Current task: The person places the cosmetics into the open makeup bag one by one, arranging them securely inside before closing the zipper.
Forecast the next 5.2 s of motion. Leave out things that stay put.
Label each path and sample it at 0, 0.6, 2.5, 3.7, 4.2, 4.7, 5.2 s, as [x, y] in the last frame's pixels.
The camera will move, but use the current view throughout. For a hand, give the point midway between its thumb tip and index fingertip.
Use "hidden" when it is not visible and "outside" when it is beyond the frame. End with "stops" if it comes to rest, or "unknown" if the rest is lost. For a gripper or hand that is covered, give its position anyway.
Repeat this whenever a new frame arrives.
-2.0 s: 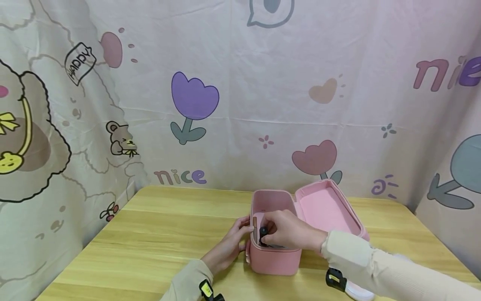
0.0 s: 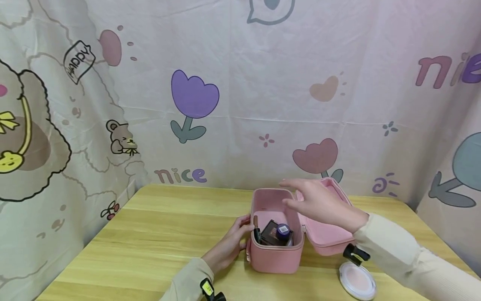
round pink powder compact with clear rim: [358, 281] [358, 281] hidden [361, 269] [368, 260] [376, 251] [385, 248]
right hand: [278, 195] [326, 212] unknown

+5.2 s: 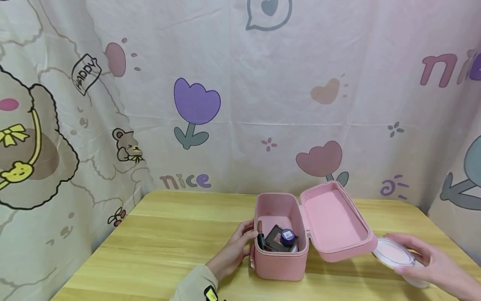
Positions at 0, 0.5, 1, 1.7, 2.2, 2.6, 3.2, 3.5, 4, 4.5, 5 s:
round pink powder compact with clear rim: [393, 253] [399, 240] [403, 236] [395, 229] [386, 228] [378, 226] [372, 224] [365, 222] [357, 219] [349, 217] [343, 215]
right hand: [391, 253] [397, 240] [399, 236] [392, 232] [385, 231] [377, 227] [370, 225] [363, 222] [354, 219] [345, 220] [338, 219]

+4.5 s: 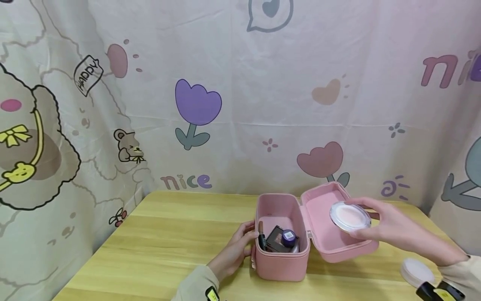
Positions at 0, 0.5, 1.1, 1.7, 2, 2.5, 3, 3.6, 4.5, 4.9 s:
round pink powder compact with clear rim: [350, 217] [344, 216] [333, 213] [318, 204] [316, 198] [311, 190] [310, 189] [300, 183] [283, 191] [281, 193]
right hand: [346, 220] [339, 219] [329, 216] [312, 208] [309, 201] [305, 194] [304, 192] [295, 187] [280, 192] [278, 196]

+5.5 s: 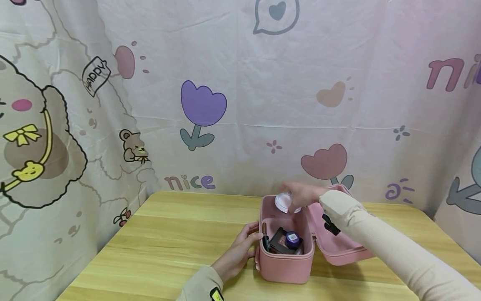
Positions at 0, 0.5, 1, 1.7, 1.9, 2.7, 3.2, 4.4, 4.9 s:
round pink powder compact with clear rim: [285, 202] [286, 218] [287, 223] stops
right hand: [282, 205] [282, 208] [284, 209] [279, 207] [275, 202] [288, 170] [328, 155] [443, 188] unknown

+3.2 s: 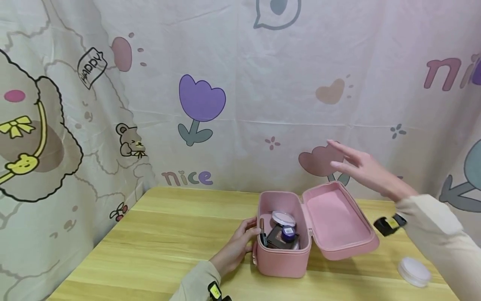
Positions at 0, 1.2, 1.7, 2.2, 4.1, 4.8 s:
right hand: [327, 153] [439, 186] unknown

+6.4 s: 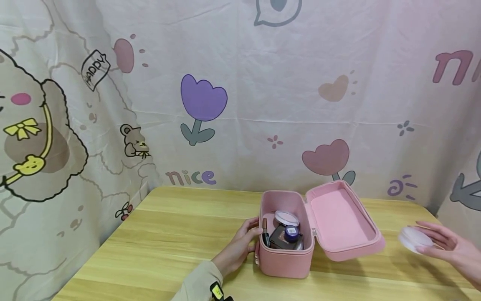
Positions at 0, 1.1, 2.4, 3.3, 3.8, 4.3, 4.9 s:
round frosted white jar: [416, 240] [402, 225] [374, 215] [352, 211] [339, 209] [330, 202] [322, 195]
right hand: [418, 237] [402, 222] [373, 213] [350, 209] [335, 204] [323, 200] [315, 193]

